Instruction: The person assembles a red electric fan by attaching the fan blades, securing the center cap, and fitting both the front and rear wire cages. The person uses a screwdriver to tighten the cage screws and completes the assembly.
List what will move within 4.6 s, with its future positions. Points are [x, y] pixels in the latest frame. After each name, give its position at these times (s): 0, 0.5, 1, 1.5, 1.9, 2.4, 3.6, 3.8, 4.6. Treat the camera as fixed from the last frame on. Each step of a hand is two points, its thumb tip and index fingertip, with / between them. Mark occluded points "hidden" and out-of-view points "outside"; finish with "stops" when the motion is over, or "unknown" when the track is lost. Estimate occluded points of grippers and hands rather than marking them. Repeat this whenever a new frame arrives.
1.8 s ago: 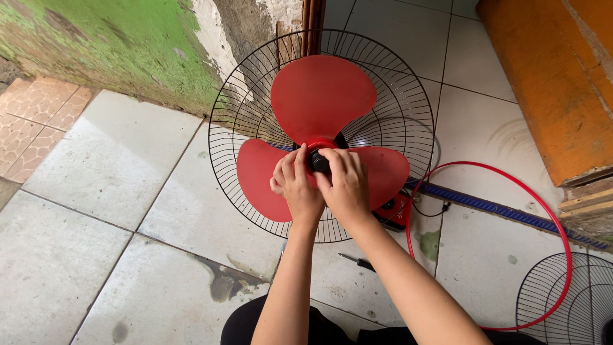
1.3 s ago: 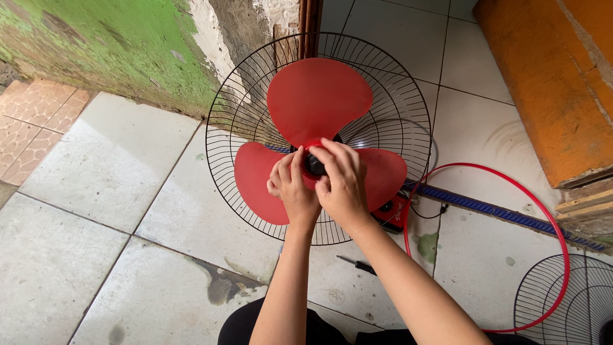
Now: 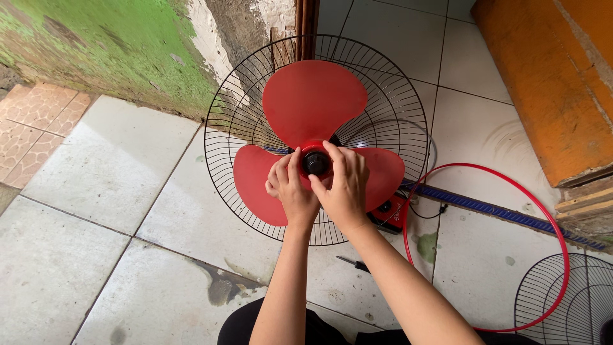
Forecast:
red plastic rim ring: [487, 247] [487, 247] [487, 247] [487, 247] [487, 247] [487, 247] [525, 235] [545, 235] [347, 171]
left hand: [320, 175]/[298, 149] [325, 176]/[298, 150] [323, 175]/[297, 150] [340, 180]/[287, 154] [420, 184]/[424, 161] [465, 187]/[472, 164] [471, 151]/[482, 136] [477, 138]/[491, 120] [241, 64]/[247, 52]
right hand: [319, 177]/[324, 145] [326, 174]/[319, 145] [318, 176]/[326, 145] [346, 173]/[350, 146] [439, 172]/[450, 153] [509, 189]/[518, 177] [595, 186]/[598, 181] outside [431, 56]/[428, 49]

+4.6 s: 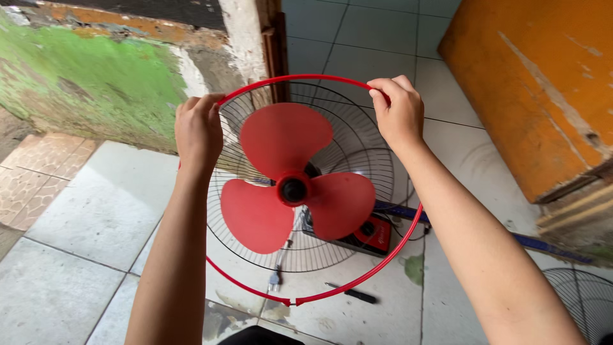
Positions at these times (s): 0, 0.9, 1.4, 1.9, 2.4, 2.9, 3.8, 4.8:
red plastic rim ring: [302, 189] [288, 176] [294, 173] [294, 175] [293, 167] [291, 160] [297, 154] [379, 214]
left hand: [215, 105]/[220, 95] [210, 120]/[212, 112] [198, 149]/[197, 139] [195, 166]/[193, 155] [193, 197]/[191, 187] [203, 220]/[201, 212] [266, 262]/[262, 259] [431, 254]/[411, 224]
right hand: [374, 90]/[372, 84] [351, 100]/[349, 93] [377, 121]/[376, 113] [387, 143]/[384, 131] [395, 169]/[393, 159] [390, 194]/[389, 182] [358, 241]/[363, 231] [441, 248]/[442, 237]

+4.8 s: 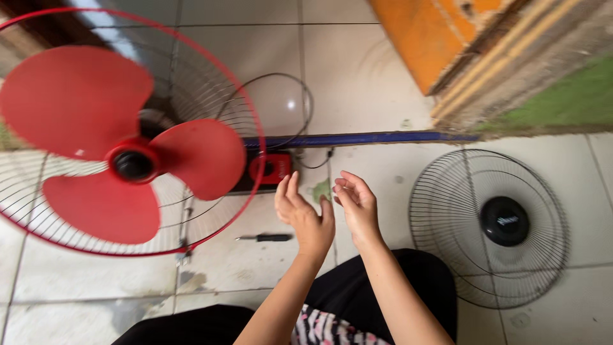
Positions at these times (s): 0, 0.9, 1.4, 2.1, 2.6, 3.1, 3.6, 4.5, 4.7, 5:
black front wire cage with logo disc: [496, 224] [496, 224] [499, 215] [506, 215] [531, 215] [541, 185] [482, 120] [112, 157] [121, 162] [137, 161]
left hand: [323, 198]/[293, 174] [462, 193]/[450, 161] [441, 174]/[412, 159] [459, 174]/[427, 163] [475, 166]/[458, 148] [453, 150]/[432, 122] [353, 110]/[311, 75] [16, 222]/outside [18, 220]/outside [38, 215]/[17, 210]
right hand: [338, 186]/[341, 173] [554, 227]/[556, 222] [584, 254]/[592, 262] [579, 253]/[583, 267] [593, 271]/[588, 273] outside [583, 161]/[600, 149] [240, 121]/[264, 83] [248, 126]/[270, 91] [253, 129]/[275, 96]

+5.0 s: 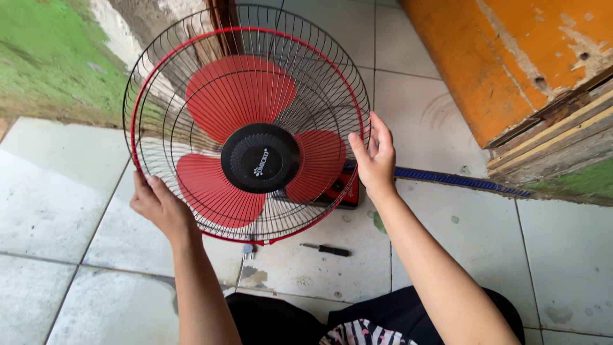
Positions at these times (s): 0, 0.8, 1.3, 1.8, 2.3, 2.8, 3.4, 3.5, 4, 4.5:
red plastic rim ring: [249, 136] [249, 136] [249, 136] [249, 136] [249, 136] [249, 136] [256, 140] [257, 140] [264, 142] [263, 141]
black front wire cage with logo disc: [256, 146] [257, 147] [257, 150] [257, 149] [255, 152] [259, 158] [266, 163] [269, 164] stops
left hand: [155, 178]/[135, 171] [151, 183]/[141, 175] [151, 184]/[144, 177] [151, 184]/[144, 177] [149, 184]/[142, 178] [153, 186]/[145, 182] [130, 174]/[108, 173] [102, 131]/[96, 119] [139, 106]/[149, 115] [141, 107]/[150, 117]
right hand: [353, 136]/[372, 113] [347, 139]/[365, 117] [343, 141]/[364, 118] [345, 142]/[366, 120] [340, 142]/[353, 121] [312, 50]/[316, 43] [257, 33]/[261, 35] stops

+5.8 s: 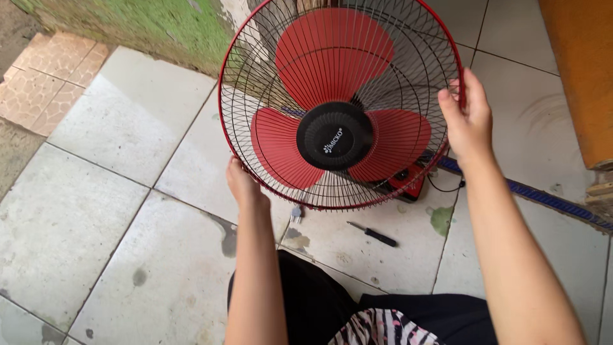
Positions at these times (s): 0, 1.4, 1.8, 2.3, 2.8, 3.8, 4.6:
black-handled screwdriver: [374, 234] [350, 209] [351, 209] [350, 209] [349, 208] [350, 208] [369, 225]
left hand: [236, 157]/[241, 149] [313, 203]/[312, 197] [315, 203]/[312, 198] [316, 204]/[314, 198] [313, 204]/[313, 199] [312, 204]/[312, 200] [310, 207]/[305, 205]
right hand: [440, 93]/[459, 68] [360, 216]/[359, 207] [362, 216]/[361, 207] [363, 214]/[360, 206] [363, 210]/[363, 211] [365, 209]/[363, 211] [378, 226]/[382, 223]

